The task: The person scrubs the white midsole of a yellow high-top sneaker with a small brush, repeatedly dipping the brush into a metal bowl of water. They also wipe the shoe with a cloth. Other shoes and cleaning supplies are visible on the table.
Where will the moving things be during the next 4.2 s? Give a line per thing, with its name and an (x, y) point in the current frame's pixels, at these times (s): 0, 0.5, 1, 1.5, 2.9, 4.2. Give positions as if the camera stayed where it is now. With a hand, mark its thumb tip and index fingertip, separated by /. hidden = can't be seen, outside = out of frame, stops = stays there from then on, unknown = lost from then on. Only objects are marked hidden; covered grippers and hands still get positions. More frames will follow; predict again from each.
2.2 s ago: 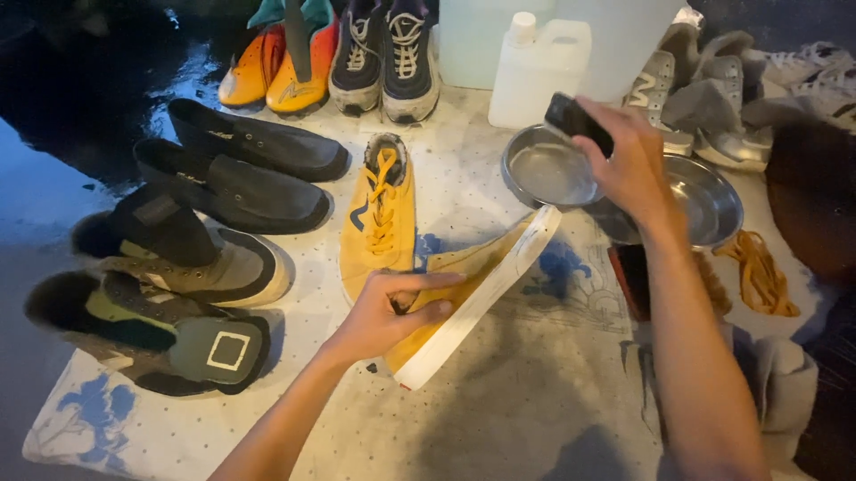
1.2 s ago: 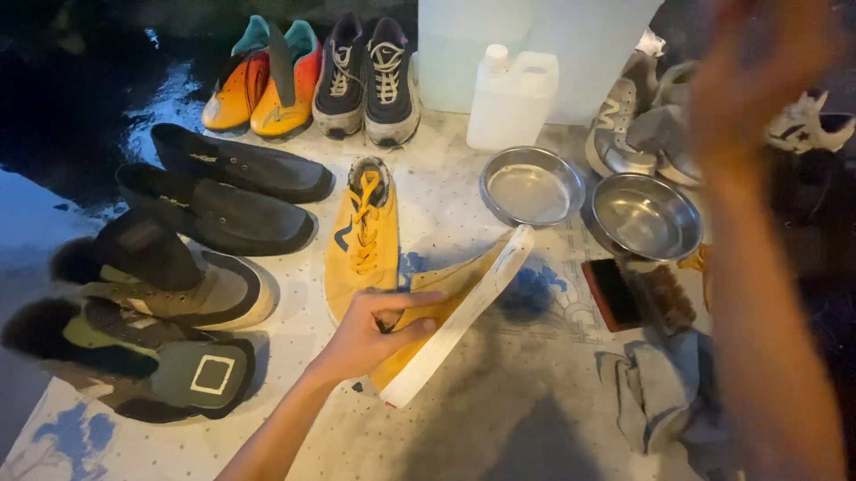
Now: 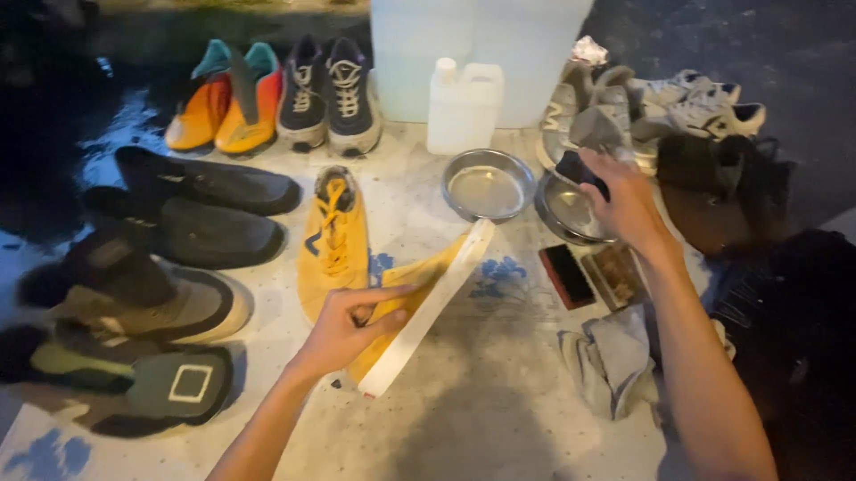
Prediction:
small black brush with white bristles: (580, 172) (590, 198) (583, 200) (601, 183) (599, 167) (607, 170)
right hand: (578, 187)/(572, 158) (590, 216)/(585, 188) (583, 221)/(574, 196) (591, 207)/(605, 158) (587, 188)/(610, 147) (610, 181)/(606, 143)

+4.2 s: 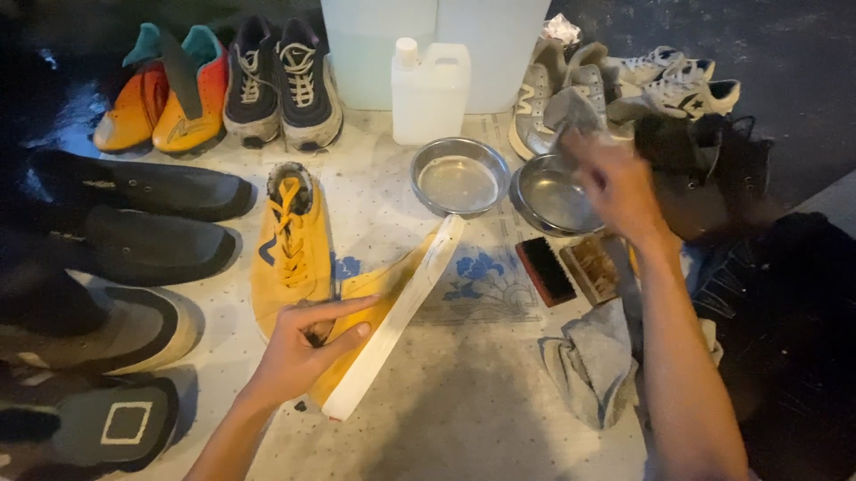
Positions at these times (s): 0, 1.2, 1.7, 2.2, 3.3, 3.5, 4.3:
small black brush with white bristles: (583, 156) (573, 156) (577, 159) (574, 158) (595, 136) (587, 147) (578, 172)
right hand: (587, 168)/(581, 127) (571, 176)/(557, 147) (583, 180)/(566, 149) (578, 179)/(571, 140) (595, 165)/(584, 131) (595, 174)/(583, 135) (580, 183)/(577, 139)

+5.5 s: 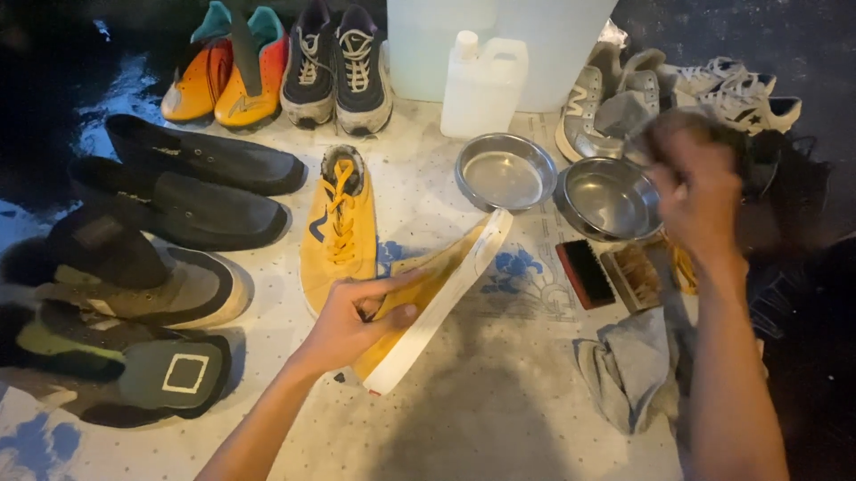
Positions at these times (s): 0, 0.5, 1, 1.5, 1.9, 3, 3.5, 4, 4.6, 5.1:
yellow sneaker with white midsole, no laces: (425, 298) (425, 295) (425, 302) (422, 302) (422, 304) (405, 313) (411, 312) (415, 309) (414, 308) (411, 303)
small black brush with white bristles: (661, 150) (662, 142) (631, 167) (650, 137) (659, 161) (456, 285) (450, 288) (477, 268) (474, 271) (453, 291)
left hand: (417, 311)/(425, 273) (417, 309)/(424, 272) (413, 307)/(426, 274) (414, 306)/(424, 274) (413, 310)/(424, 276) (404, 315)/(410, 269) (409, 317)/(414, 270) (407, 317)/(412, 275) (408, 316)/(413, 273) (399, 298)/(409, 274)
right hand: (661, 176)/(675, 131) (648, 173)/(664, 125) (638, 166)/(655, 114) (642, 158)/(665, 102) (649, 176)/(653, 136) (428, 335)/(454, 241) (433, 327)/(441, 271) (445, 304)/(459, 254) (444, 312)/(463, 259) (422, 339)/(434, 283)

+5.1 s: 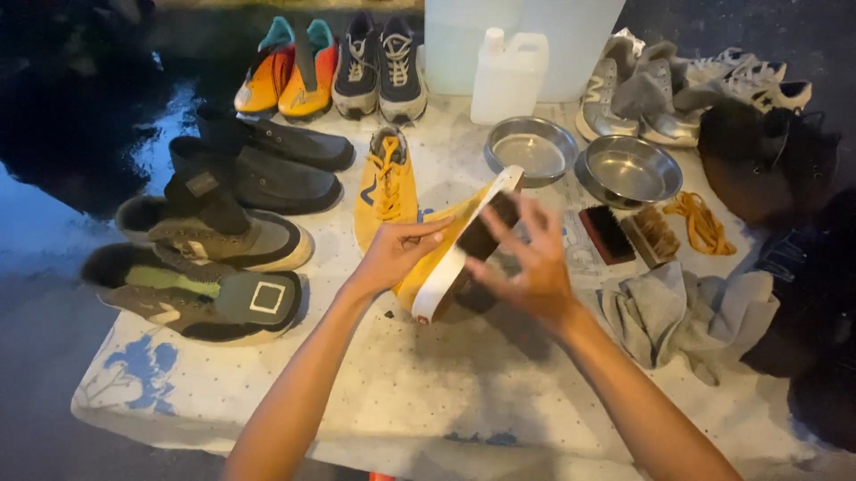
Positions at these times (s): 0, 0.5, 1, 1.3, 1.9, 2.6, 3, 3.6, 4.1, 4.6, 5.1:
small black brush with white bristles: (488, 227) (477, 242) (470, 249) (468, 252) (485, 230) (472, 248) (488, 223) (490, 226) (496, 222) (487, 230) (482, 231)
right hand: (461, 271)/(473, 219) (462, 277)/(471, 229) (456, 279)/(466, 228) (452, 283)/(462, 233) (453, 280)/(461, 233) (456, 277)/(465, 225) (462, 263)/(477, 211) (472, 261)/(483, 214) (474, 263)/(481, 215) (465, 268)/(472, 222) (462, 275)/(467, 226)

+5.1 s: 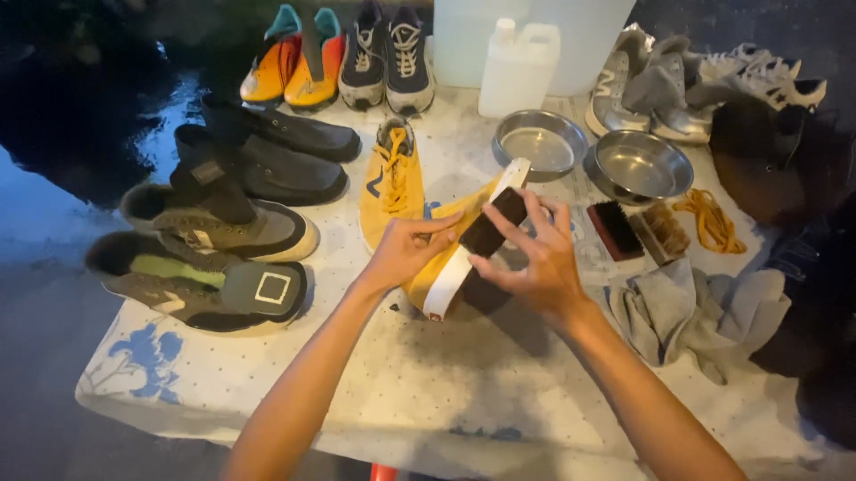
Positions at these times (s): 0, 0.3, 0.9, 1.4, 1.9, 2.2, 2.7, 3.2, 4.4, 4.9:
small black brush with white bristles: (492, 223) (498, 222) (484, 238) (483, 234) (487, 232) (489, 231) (507, 211) (506, 215) (517, 204) (505, 214)
right hand: (471, 267)/(478, 217) (475, 260)/(486, 212) (469, 276)/(474, 225) (470, 273)/(474, 224) (470, 274)/(476, 227) (472, 270)/(478, 218) (481, 251)/(493, 203) (480, 259)/(488, 211) (491, 247)/(501, 201) (480, 265)/(486, 212)

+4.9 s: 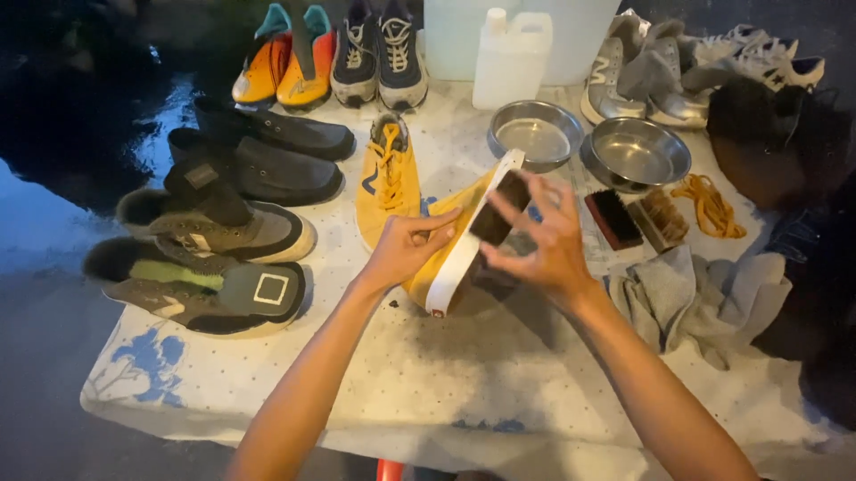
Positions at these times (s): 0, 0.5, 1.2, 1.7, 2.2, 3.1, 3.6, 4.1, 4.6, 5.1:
small black brush with white bristles: (500, 208) (496, 220) (492, 216) (502, 204) (515, 197) (488, 231) (488, 228) (492, 232) (478, 243) (492, 230)
left hand: (455, 237)/(463, 214) (455, 236)/(464, 214) (456, 238)/(464, 215) (456, 235)/(466, 212) (461, 236)/(470, 210) (451, 267)/(458, 219) (448, 275)/(460, 223) (445, 290)/(462, 225) (442, 293)/(462, 223) (438, 299)/(460, 223)
right hand: (478, 261)/(481, 207) (477, 262)/(478, 213) (473, 253)/(481, 204) (478, 251)/(489, 197) (489, 244)/(498, 194) (472, 266)/(482, 217) (471, 270)/(476, 221) (473, 274)/(476, 226) (465, 289)/(467, 236) (481, 265)/(485, 213)

